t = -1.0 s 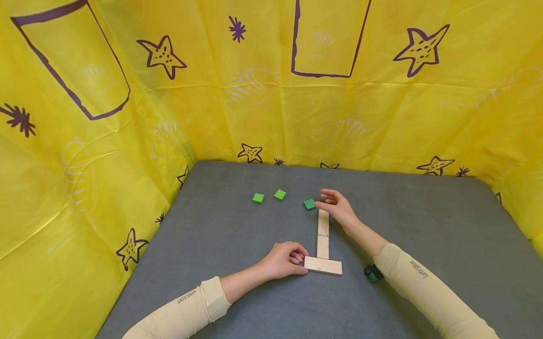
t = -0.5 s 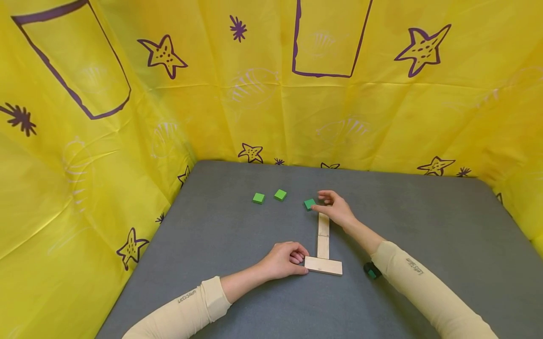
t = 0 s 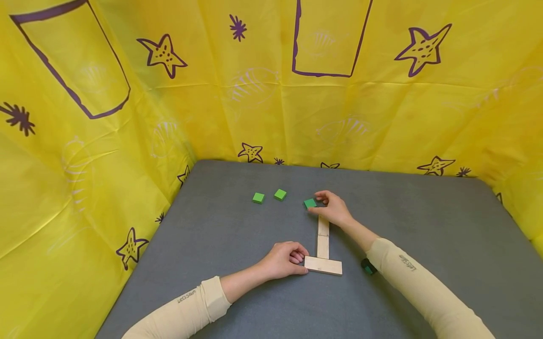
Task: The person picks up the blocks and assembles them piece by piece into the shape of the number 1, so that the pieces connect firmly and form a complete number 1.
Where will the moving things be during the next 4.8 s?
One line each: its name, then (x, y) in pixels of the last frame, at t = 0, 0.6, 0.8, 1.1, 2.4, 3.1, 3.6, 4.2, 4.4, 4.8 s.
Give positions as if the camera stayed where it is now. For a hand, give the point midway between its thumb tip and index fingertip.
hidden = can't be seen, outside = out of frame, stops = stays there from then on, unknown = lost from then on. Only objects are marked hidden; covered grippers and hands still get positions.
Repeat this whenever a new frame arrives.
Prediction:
dark green square block: (310, 203) (310, 203) (310, 203) (310, 203) (318, 200) (323, 199) stops
right hand: (310, 203) (308, 206) (308, 206) (308, 206) (316, 202) (321, 201) stops

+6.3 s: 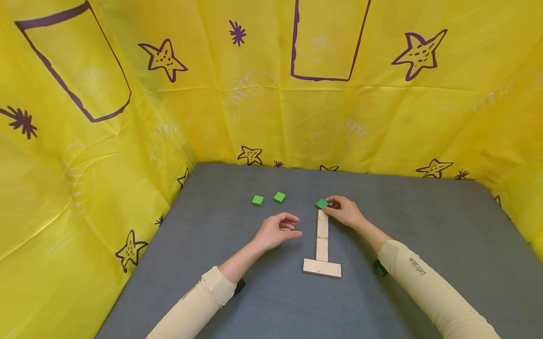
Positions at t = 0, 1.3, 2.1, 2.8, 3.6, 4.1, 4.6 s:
light green square block: (279, 197) (279, 197) (280, 197) (280, 196) (287, 192) (296, 195) (305, 199)
left hand: (297, 229) (276, 198) (277, 198) (277, 198) (283, 195) (292, 198) (302, 201)

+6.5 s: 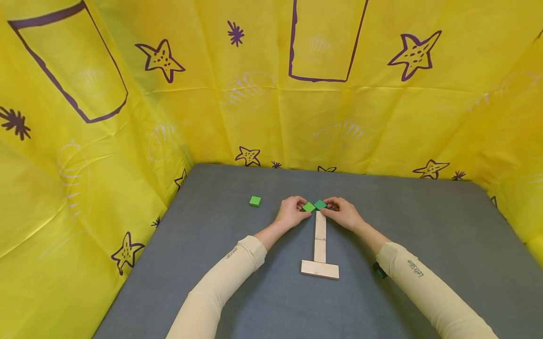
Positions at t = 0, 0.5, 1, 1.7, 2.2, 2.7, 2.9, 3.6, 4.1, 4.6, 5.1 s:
left hand: (307, 209) (307, 209) (306, 208) (299, 201) (291, 195) (279, 192) (275, 191) (259, 189) (251, 189) (249, 194) (251, 199)

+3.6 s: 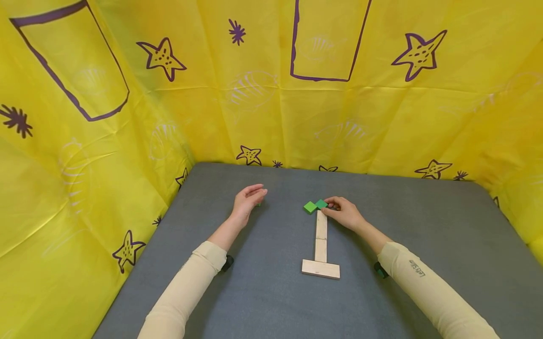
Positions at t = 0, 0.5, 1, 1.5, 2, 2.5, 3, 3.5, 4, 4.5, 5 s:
light green square block: (256, 200) (256, 200) (256, 200) (256, 199) (257, 199) (256, 199) (256, 199) (259, 198) (263, 198) (268, 197) (277, 198)
left hand: (261, 189) (252, 188) (250, 194) (253, 198) (254, 200) (254, 200) (254, 200) (255, 199) (260, 199) (266, 198) (275, 198)

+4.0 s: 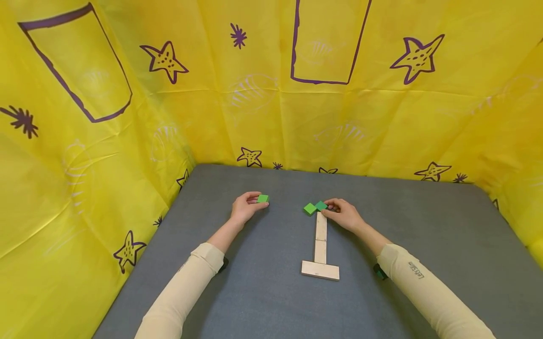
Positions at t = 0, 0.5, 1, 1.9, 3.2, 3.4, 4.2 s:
light green square block: (263, 199) (268, 198) (278, 199) (295, 203) (299, 211) stops
left hand: (261, 200) (266, 199) (275, 199) (293, 205) (299, 212) stops

